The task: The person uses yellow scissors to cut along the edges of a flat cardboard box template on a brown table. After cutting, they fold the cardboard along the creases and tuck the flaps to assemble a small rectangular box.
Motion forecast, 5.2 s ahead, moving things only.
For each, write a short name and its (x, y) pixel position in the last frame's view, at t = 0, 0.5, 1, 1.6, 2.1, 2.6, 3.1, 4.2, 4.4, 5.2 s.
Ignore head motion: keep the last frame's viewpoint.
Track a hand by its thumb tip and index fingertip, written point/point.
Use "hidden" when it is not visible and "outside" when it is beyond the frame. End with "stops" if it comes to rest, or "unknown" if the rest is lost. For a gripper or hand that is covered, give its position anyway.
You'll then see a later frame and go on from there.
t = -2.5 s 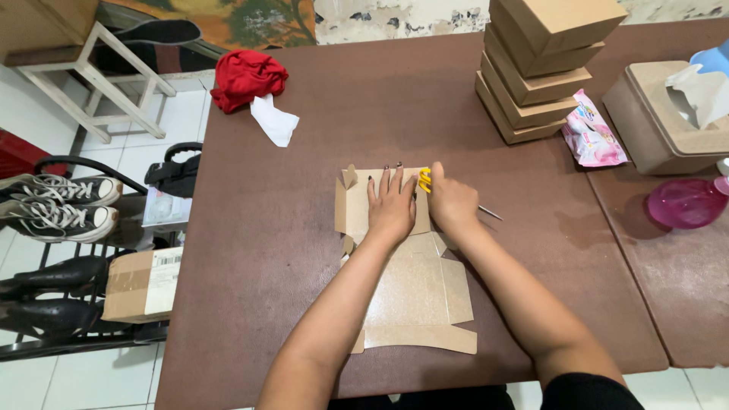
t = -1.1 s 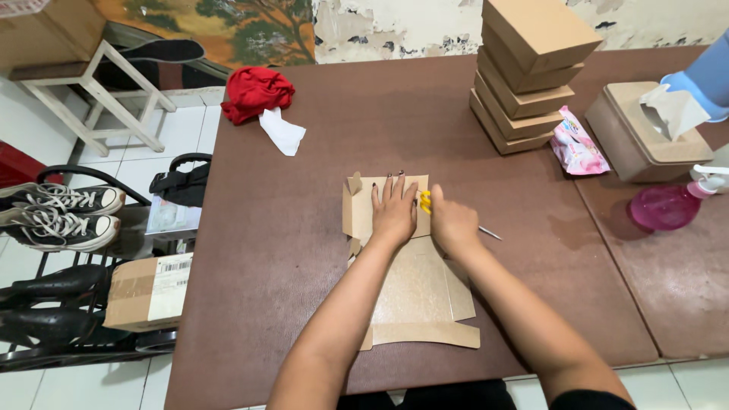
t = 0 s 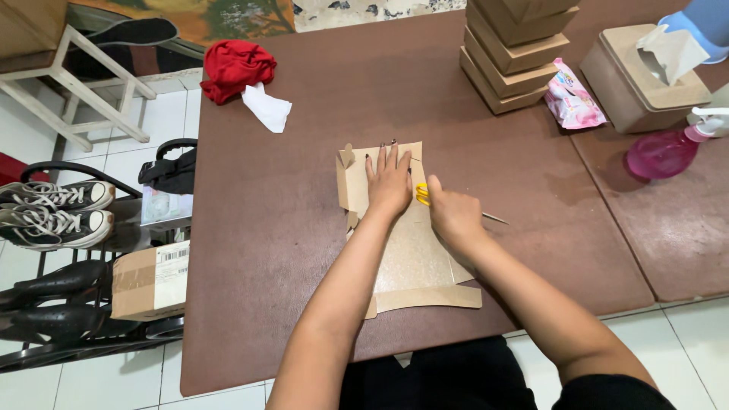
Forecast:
brown cardboard box template: (404, 230) (404, 230) (403, 227) (408, 187) (407, 193) stops
yellow-handled scissors: (449, 205) (451, 206) (486, 187) (475, 191) (465, 208) (477, 192) (458, 172) (461, 171) (464, 187) (462, 173)
left hand: (406, 175)/(407, 151) (406, 175)/(406, 151) (419, 189)/(399, 152) (430, 176)/(437, 158) (426, 174)/(422, 151) (424, 183)/(423, 157) stops
right hand: (437, 200)/(437, 191) (437, 202)/(438, 189) (464, 188)/(487, 163) (455, 187)/(471, 174) (453, 213)/(450, 181) (452, 195)/(470, 167) (447, 169)/(444, 159) (448, 172)/(448, 155) (450, 187)/(450, 172) (450, 171)/(446, 157)

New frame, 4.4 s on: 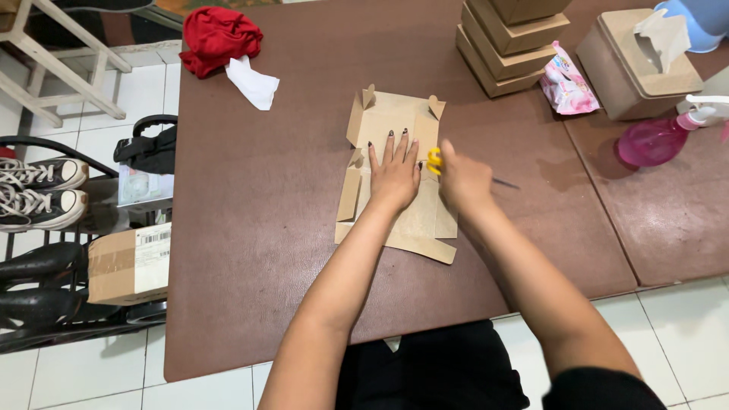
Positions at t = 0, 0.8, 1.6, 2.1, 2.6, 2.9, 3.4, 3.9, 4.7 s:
brown cardboard box template: (396, 173) (396, 173) (396, 173) (396, 173) (401, 167) (406, 153) (403, 149) (401, 153) (395, 145)
yellow-handled scissors: (461, 171) (460, 157) (460, 127) (466, 186) (511, 217) (505, 225) (468, 215) (469, 218) (475, 180)
left hand: (417, 167)/(416, 139) (418, 167)/(417, 140) (417, 170)/(415, 141) (418, 170)/(415, 143) (428, 218)/(423, 172) (434, 198)/(439, 167) (425, 177)/(425, 149) (430, 180)/(433, 150) (421, 173)/(424, 145)
right hand: (448, 171)/(448, 155) (448, 154)/(444, 140) (443, 121)/(449, 109) (449, 187)/(449, 168) (493, 204)/(487, 193) (494, 215)/(484, 201) (455, 216)/(446, 202) (443, 222)/(447, 201) (459, 183)/(456, 166)

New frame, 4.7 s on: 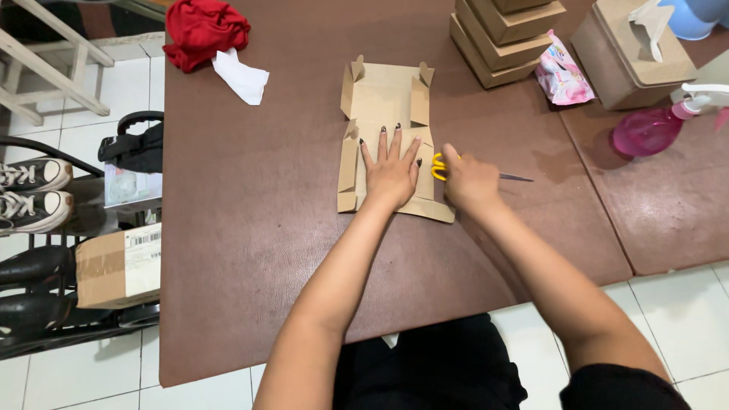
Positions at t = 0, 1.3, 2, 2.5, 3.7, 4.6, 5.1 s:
yellow-handled scissors: (469, 172) (460, 177) (458, 153) (456, 152) (460, 185) (463, 240) (447, 242)
left hand: (415, 167)/(417, 138) (414, 167)/(416, 137) (415, 167)/(416, 137) (415, 169)/(414, 140) (414, 166)/(414, 138) (424, 204)/(427, 159) (424, 184)/(423, 157)
right hand: (454, 176)/(450, 159) (443, 173)/(441, 160) (442, 148)/(441, 135) (440, 148)/(439, 136) (443, 184)/(441, 170) (447, 231)/(467, 191) (429, 242)/(429, 200)

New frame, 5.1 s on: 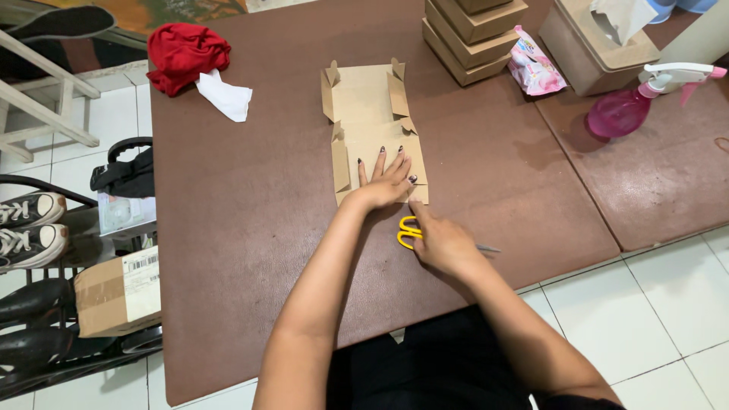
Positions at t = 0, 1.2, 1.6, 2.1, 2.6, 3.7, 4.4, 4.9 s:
brown cardboard box template: (372, 134) (370, 135) (374, 137) (374, 137) (376, 141) (299, 43) (314, 124) (307, 119)
yellow-handled scissors: (436, 239) (444, 170) (446, 170) (465, 205) (488, 185) (502, 189) stops
left hand: (410, 184)/(408, 159) (407, 194)/(408, 157) (407, 194)/(409, 158) (412, 196)/(412, 159) (408, 171)/(401, 148) (405, 134)/(381, 121) (377, 126)/(379, 124) (368, 124)/(375, 119)
right hand: (418, 239)/(415, 199) (430, 169)/(430, 157) (432, 167)/(433, 155) (444, 193)/(449, 169) (464, 172)/(476, 159) (405, 84)/(400, 72) (397, 105)/(397, 99) (390, 112)/(391, 108)

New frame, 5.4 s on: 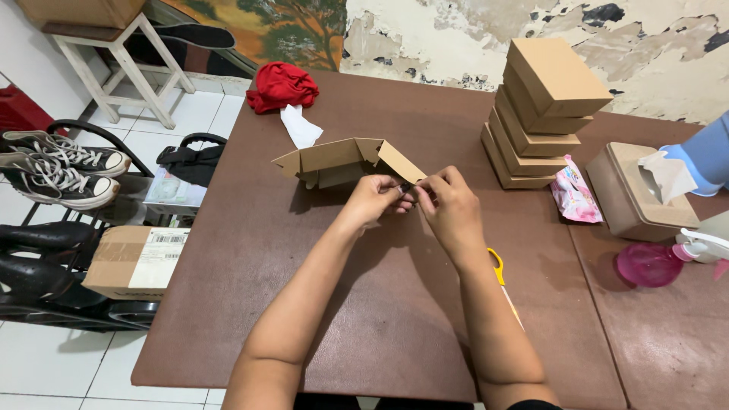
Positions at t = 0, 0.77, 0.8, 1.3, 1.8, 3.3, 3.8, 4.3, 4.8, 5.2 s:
brown cardboard box template: (351, 163) (348, 163) (349, 163) (348, 165) (350, 167) (419, 200) (427, 169) (425, 174) (426, 176) (421, 179)
left hand: (400, 188)/(408, 188) (400, 187)/(408, 188) (401, 188)/(409, 188) (399, 189)/(407, 188) (400, 189)/(394, 181) (438, 174)/(433, 163) (439, 171)/(438, 153) (435, 166)/(432, 153) (433, 167)/(431, 158) (436, 170)/(437, 163)
right hand: (416, 190)/(420, 185) (412, 193)/(417, 189) (411, 193)/(417, 189) (413, 195)/(416, 191) (418, 203)/(415, 182) (465, 216)/(462, 201) (454, 185)/(464, 177) (454, 176)/(466, 177) (453, 174)/(472, 164) (452, 175)/(457, 165)

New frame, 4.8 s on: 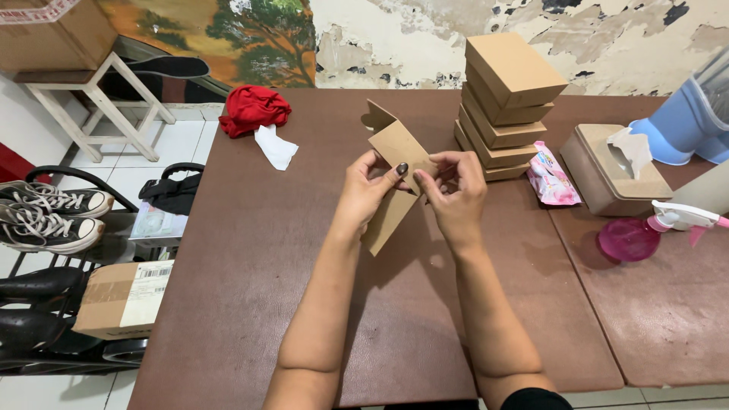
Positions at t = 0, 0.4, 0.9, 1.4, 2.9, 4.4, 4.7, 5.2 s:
brown cardboard box template: (396, 177) (391, 180) (328, 234) (340, 237) (338, 234) (411, 155) (428, 175) (417, 186)
left hand: (400, 167)/(398, 158) (402, 170)/(403, 163) (364, 207)/(375, 202) (370, 211)/(377, 206) (369, 195)/(368, 204) (409, 215)/(432, 203) (446, 239)/(457, 242) (423, 182)/(417, 174)
right hand: (418, 172)/(434, 160) (417, 174)/(419, 163) (396, 186)/(389, 153) (406, 197)/(401, 179) (391, 204)/(385, 202) (470, 160)/(495, 134) (498, 174)/(523, 126) (501, 168)/(510, 158)

